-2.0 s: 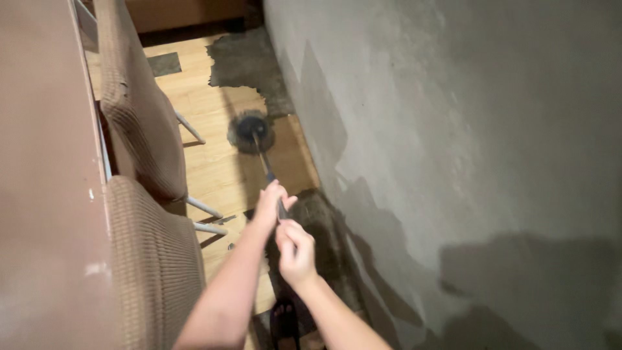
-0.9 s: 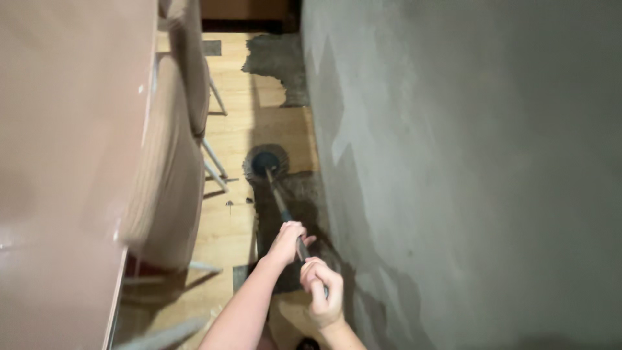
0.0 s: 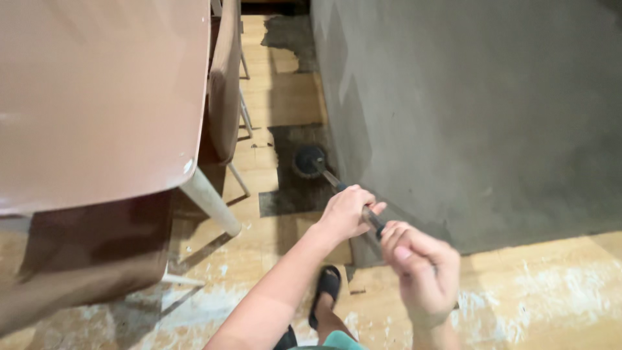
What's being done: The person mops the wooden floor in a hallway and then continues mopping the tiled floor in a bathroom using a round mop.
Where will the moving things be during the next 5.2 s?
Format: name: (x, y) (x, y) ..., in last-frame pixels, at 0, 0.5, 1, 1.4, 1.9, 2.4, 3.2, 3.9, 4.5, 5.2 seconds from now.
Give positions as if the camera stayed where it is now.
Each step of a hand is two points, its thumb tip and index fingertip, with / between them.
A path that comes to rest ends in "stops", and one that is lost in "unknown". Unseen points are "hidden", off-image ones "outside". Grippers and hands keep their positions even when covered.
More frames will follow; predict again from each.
round spin mop with metal handle: (328, 176) (279, 223) (291, 221) (280, 216) (301, 201) (333, 207) (314, 250) (272, 273) (290, 268) (273, 291)
left hand: (383, 206)/(364, 214) (313, 247)/(311, 246) (332, 254)/(331, 254) (319, 244)/(313, 249) (339, 223)/(331, 233) (350, 226)/(351, 231) (346, 285)/(342, 276) (322, 291)/(321, 295) (325, 262)/(327, 267) outside
right hand: (397, 253)/(400, 266) (301, 255)/(298, 268) (343, 285)/(331, 290) (332, 265)/(323, 279) (348, 250)/(348, 256) (359, 243)/(361, 242) (367, 334)/(366, 330) (359, 328)/(352, 325) (368, 320)/(388, 334) outside

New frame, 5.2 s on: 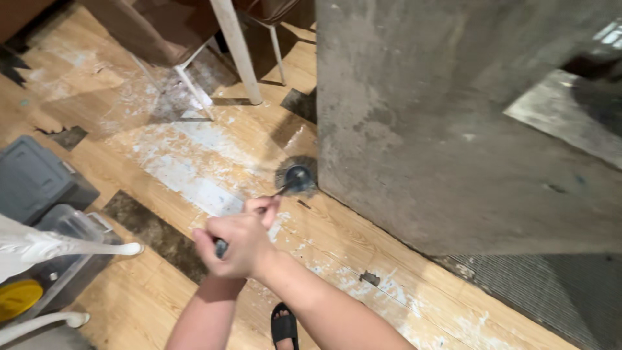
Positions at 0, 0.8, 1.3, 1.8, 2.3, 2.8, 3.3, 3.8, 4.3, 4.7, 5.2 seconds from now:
round spin mop with metal handle: (282, 192) (336, 181) (285, 220) (309, 198) (258, 181) (228, 275) (191, 321) (136, 336) (120, 339) outside outside
left hand: (215, 223)/(239, 230) (357, 194)/(354, 189) (286, 255)/(282, 242) (342, 211)/(329, 222) (292, 190)/(289, 196) (277, 263)/(278, 268) (245, 318)/(256, 331) (186, 303)/(190, 308) (181, 313)/(182, 326) outside outside
right hand: (198, 232)/(214, 247) (345, 207)/(362, 225) (271, 302)/(291, 305) (341, 247)/(358, 261) (310, 226)/(306, 234) (321, 299)/(310, 296) outside (179, 345)/outside outside outside outside

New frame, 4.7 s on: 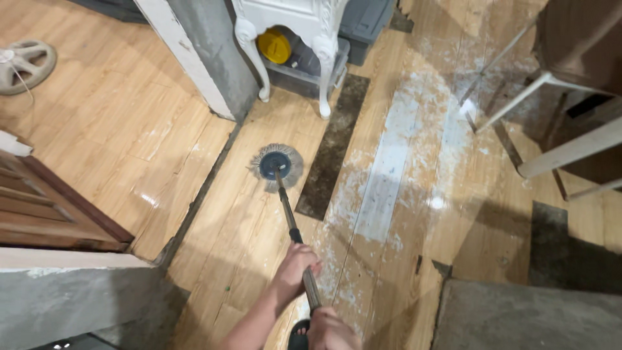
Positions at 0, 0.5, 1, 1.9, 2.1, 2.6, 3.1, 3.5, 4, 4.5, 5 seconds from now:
round spin mop with metal handle: (287, 207) (254, 210) (180, 300) (257, 181) (243, 212) (175, 347) (236, 304) outside outside outside outside
left hand: (313, 247)/(309, 252) (284, 248)/(272, 255) (230, 284)/(231, 291) (278, 203)/(274, 198) (280, 228)/(272, 240) (253, 302)/(243, 316) (287, 307)/(277, 320) outside (338, 331)/(332, 341) outside outside
right hand: (338, 264)/(332, 269) (254, 337)/(253, 343) outside (242, 265)/(255, 271) (240, 319)/(259, 325) outside outside outside outside outside outside

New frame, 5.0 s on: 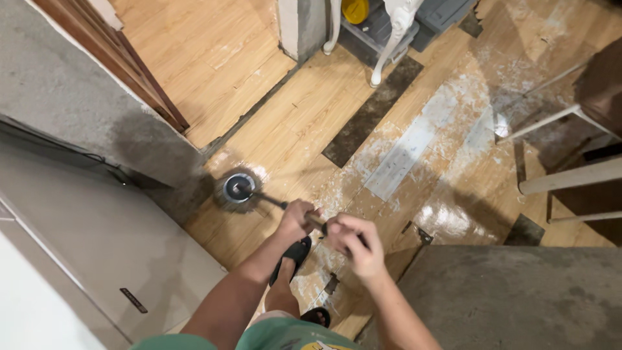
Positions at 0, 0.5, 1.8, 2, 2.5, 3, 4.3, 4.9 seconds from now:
round spin mop with metal handle: (270, 199) (299, 181) (303, 121) (303, 129) (299, 113) (269, 153) (384, 175) (394, 160)
left hand: (321, 215)/(310, 220) (323, 207)/(310, 215) (303, 155)/(305, 150) (308, 181)/(300, 181) (322, 149)/(312, 158) (316, 170)/(310, 179) (397, 218)/(377, 217) (386, 223)/(373, 217)
right hand: (338, 228)/(337, 239) (316, 240)/(309, 245) (278, 180)/(281, 188) (275, 207)/(282, 221) (329, 164)/(314, 183) (362, 154)/(342, 171) (406, 235)/(397, 253) (391, 243)/(372, 249)

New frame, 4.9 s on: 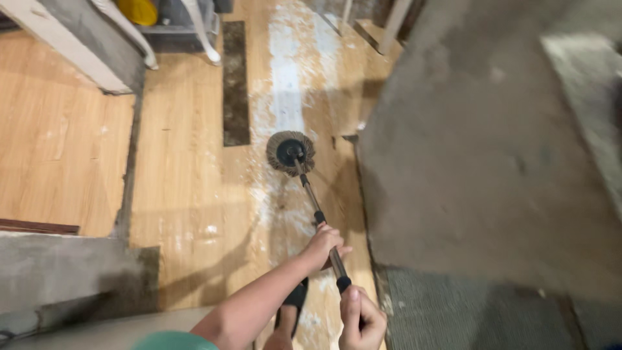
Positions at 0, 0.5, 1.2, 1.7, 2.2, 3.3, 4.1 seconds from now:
round spin mop with metal handle: (311, 194) (304, 153) (338, 194) (300, 196) (247, 264) outside (104, 319)
left hand: (348, 251)/(334, 253) (315, 182)/(309, 184) (363, 253)/(351, 251) (334, 225)/(325, 227) (296, 273)/(291, 277) (208, 331)/(204, 334) (174, 310)/(172, 315)
right hand: (356, 293)/(343, 310) (292, 194)/(291, 204) (365, 294)/(360, 290) (344, 249)/(332, 271) (302, 317)/(294, 320) outside outside

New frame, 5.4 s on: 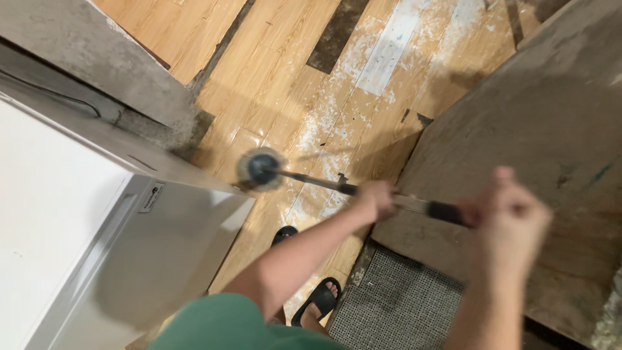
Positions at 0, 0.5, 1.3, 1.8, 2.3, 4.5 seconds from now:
round spin mop with metal handle: (326, 184) (282, 158) (296, 146) (354, 139) (355, 130) (499, 281)
left hand: (403, 210)/(398, 204) (332, 181)/(321, 181) (335, 177)/(333, 173) (390, 178)/(385, 177) (375, 160)/(368, 161) (491, 291)/(488, 294)
right hand: (500, 173)/(482, 215) (367, 165)/(366, 180) (379, 158)/(376, 177) (453, 168)/(437, 177) (389, 178)/(390, 189) outside

